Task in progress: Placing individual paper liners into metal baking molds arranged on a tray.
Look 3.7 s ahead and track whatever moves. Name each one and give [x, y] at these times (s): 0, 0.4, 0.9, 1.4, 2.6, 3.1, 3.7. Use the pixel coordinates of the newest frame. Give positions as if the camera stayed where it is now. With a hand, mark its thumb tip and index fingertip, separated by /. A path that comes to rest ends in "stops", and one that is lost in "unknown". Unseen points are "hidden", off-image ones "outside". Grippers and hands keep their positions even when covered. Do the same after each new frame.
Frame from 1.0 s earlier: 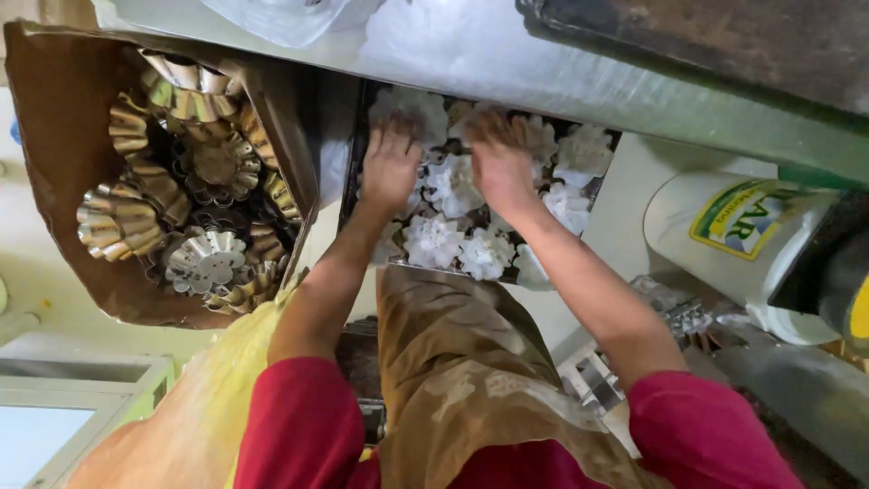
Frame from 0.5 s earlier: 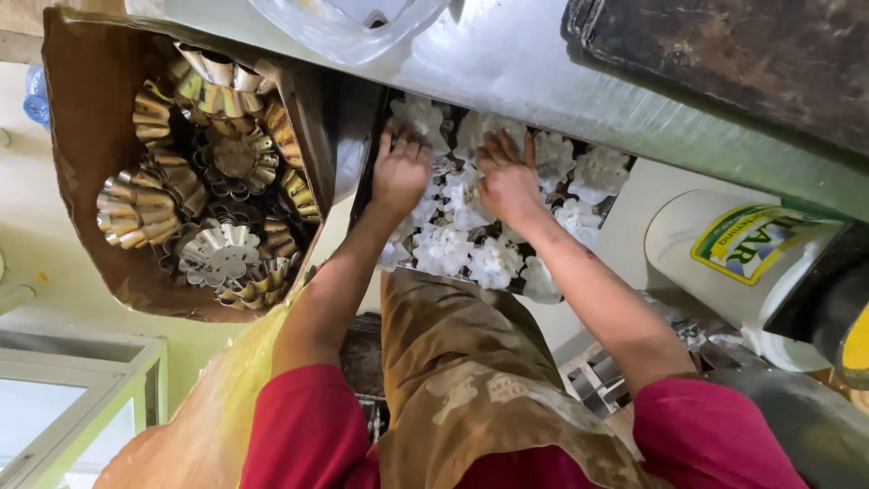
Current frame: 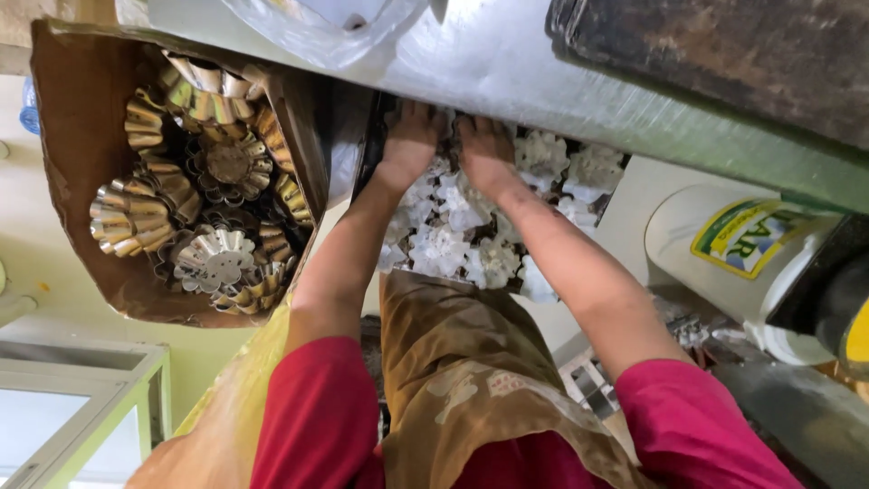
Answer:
dark baking tray of paper-lined molds: [486, 198] [486, 198] [489, 196] [482, 207] [433, 236] [426, 327] [419, 420]
left hand: [436, 128]/[439, 123] [424, 165]/[445, 140] [359, 195]/[347, 194] [394, 368]/[388, 357] [465, 439]/[461, 433] [439, 408]/[444, 397] [324, 393]/[349, 381]
right hand: [459, 157]/[459, 126] [525, 189]/[519, 172] [594, 245]/[579, 242] [508, 209]/[509, 209] [494, 253]/[467, 230] [314, 413]/[309, 407] [289, 389]/[294, 383]

